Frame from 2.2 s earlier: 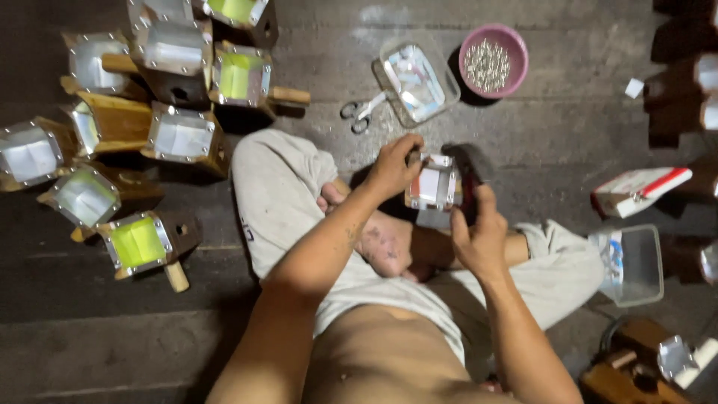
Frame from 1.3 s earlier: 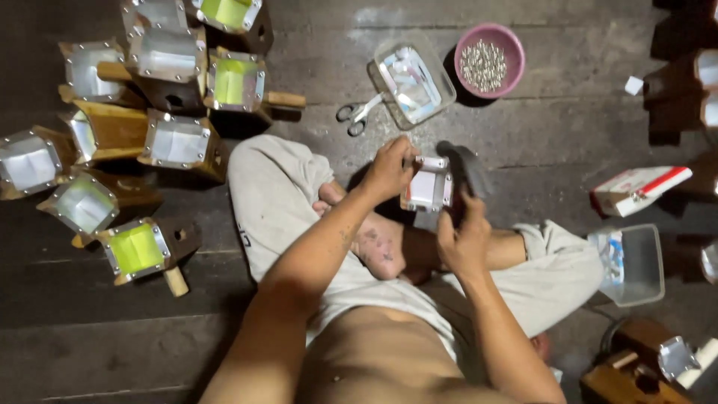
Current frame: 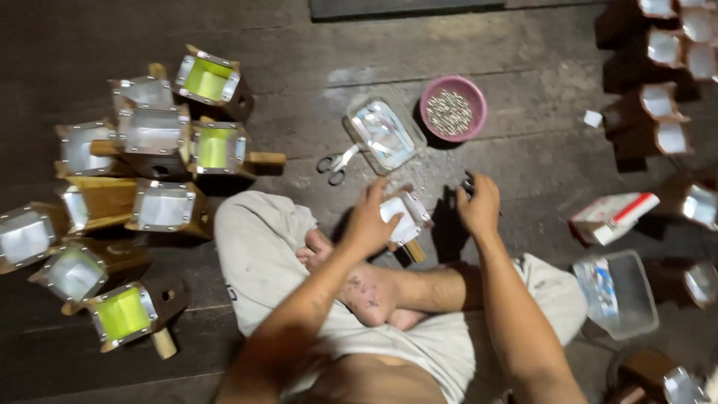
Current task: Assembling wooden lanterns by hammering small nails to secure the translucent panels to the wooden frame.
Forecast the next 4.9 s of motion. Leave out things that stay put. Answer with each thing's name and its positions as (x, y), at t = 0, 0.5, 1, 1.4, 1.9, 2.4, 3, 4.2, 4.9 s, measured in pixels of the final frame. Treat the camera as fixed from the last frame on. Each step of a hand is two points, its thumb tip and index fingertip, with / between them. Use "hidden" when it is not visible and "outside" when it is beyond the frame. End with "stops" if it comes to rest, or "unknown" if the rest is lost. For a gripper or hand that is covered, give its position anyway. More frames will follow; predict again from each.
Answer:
claw hammer with red and black handle: (468, 189) (454, 208) stops
thin metal strip: hidden hidden (399, 144) (405, 195) (404, 200) (409, 199) stops
left hand: (401, 216)/(387, 180) (394, 213)/(376, 187) (395, 206)/(393, 183) (391, 209)/(391, 186) (398, 207)/(403, 174) (401, 200)/(408, 190) (403, 202)/(413, 185) (406, 204)/(413, 185) (410, 204)/(415, 187)
right hand: (458, 191)/(466, 174) (379, 124)/(373, 114) (402, 133)/(393, 125) (417, 195)/(417, 187) (412, 199)/(412, 196) (417, 209)/(414, 202) (420, 203)/(421, 197) outside (455, 215)/(452, 212)

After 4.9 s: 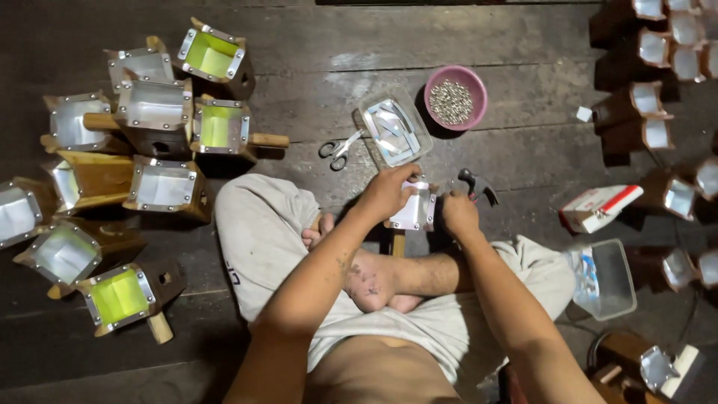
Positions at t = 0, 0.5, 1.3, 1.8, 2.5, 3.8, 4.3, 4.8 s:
claw hammer with red and black handle: (471, 193) (471, 193) (471, 193) (471, 193) (471, 193) (464, 193) (429, 145) (491, 168)
long nail used as a punch: (444, 201) (442, 197) (430, 175) (430, 173) (426, 173) hidden hidden hidden
right hand: (451, 208)/(449, 204) (449, 217)/(458, 193) (437, 177)/(442, 177) (433, 177)/(438, 185) (427, 178)/(429, 183) (463, 223)/(484, 189) (432, 182)/(447, 160) (480, 179)/(495, 178)

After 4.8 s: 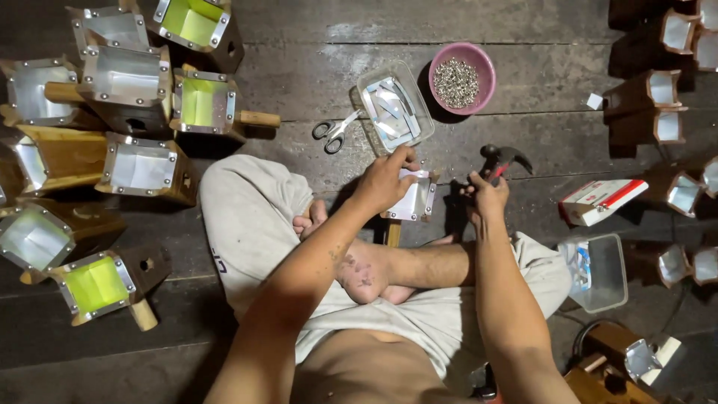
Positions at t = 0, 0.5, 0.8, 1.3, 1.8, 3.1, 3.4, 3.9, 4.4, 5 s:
claw hammer with red and black handle: (497, 171) (432, 189) (432, 189) (432, 189) (432, 189) (432, 189) (432, 189) (494, 177) (467, 197) (439, 199)
right hand: (477, 169)/(492, 169) (460, 106)/(468, 91) (441, 96)/(439, 94) (455, 120)/(461, 119) (447, 167)/(449, 162) (437, 161)/(441, 166) (432, 163)/(439, 165) (491, 176)/(505, 183) (467, 208)/(493, 185) (441, 212)/(450, 194)

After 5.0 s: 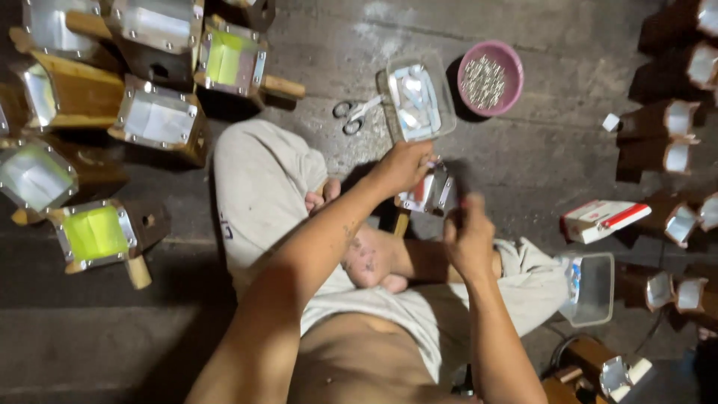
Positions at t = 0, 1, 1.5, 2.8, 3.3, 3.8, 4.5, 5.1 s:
claw hammer with red and black handle: (462, 202) (491, 181) (481, 188) (478, 186) (478, 186) (478, 186) (543, 189) (453, 142)
long nail used as a punch: hidden (451, 176) hidden (426, 157) (428, 155) hidden hidden hidden
left hand: (424, 169)/(416, 169) (419, 169)/(423, 154) (418, 171)/(419, 153) (417, 167)/(415, 150) (419, 162)/(425, 150) (420, 159)/(419, 156) (420, 162)/(416, 156) (410, 165)/(413, 145)
right hand: (451, 216)/(464, 198) (456, 192)/(448, 185) (477, 190)/(482, 164) (435, 155)/(444, 161) (431, 154)/(437, 167) (483, 163)/(510, 161) (495, 207)/(555, 174) (424, 165)/(458, 129)

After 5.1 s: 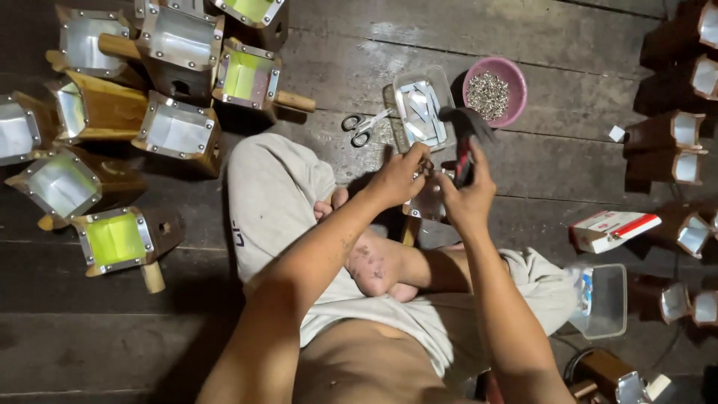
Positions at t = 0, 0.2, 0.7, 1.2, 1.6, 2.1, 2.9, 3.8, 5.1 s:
claw hammer with red and black handle: (464, 151) (460, 150) (503, 169) (485, 185) stops
thin metal strip: (439, 171) (437, 171) (434, 169) (429, 174) (427, 173) (431, 171) (428, 171) (423, 171) (432, 175)
left hand: (421, 174)/(424, 154) (417, 175)/(421, 157) (420, 176)/(419, 157) (415, 178)/(416, 162) (415, 178)/(414, 162) (418, 176)/(417, 163) (417, 177)/(415, 164) (415, 178)/(410, 165) (417, 177)/(409, 170)
right hand: (435, 174)/(469, 139) (441, 174)/(465, 150) (483, 175)/(496, 174) (485, 135)/(499, 125) (469, 110)/(470, 112) (482, 104)/(489, 98) (442, 176)/(446, 172) (430, 170)/(430, 170) (472, 187)/(483, 193)

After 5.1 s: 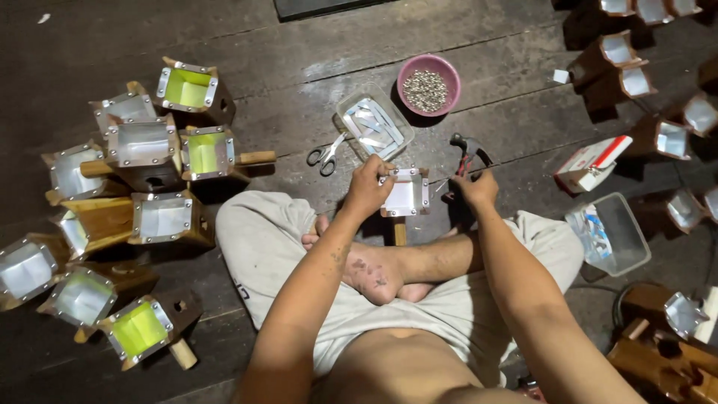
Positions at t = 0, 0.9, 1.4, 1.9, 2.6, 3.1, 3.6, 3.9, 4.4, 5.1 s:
claw hammer with red and black handle: (463, 165) (436, 173) (429, 174) (477, 174) (476, 169) (456, 188) (459, 194) stops
wooden lantern with white panels: (404, 193) (402, 187) (401, 188) (409, 189) (182, 163) (72, 221) (78, 241) stops
left hand: (393, 179)/(382, 176) (385, 176)/(377, 171) (387, 175)/(378, 170) (403, 181)/(396, 161) (194, 203)/(114, 142) (114, 250)/(20, 252) (255, 202)/(197, 183) (332, 101)/(310, 75) outside outside
right hand: (460, 172)/(474, 173) (424, 206)/(434, 175) (420, 212)/(422, 178) (468, 191)/(487, 168) (470, 170)/(476, 166) (451, 189)/(459, 183) (471, 159)/(488, 149) (454, 44)/(479, 14) outside outside

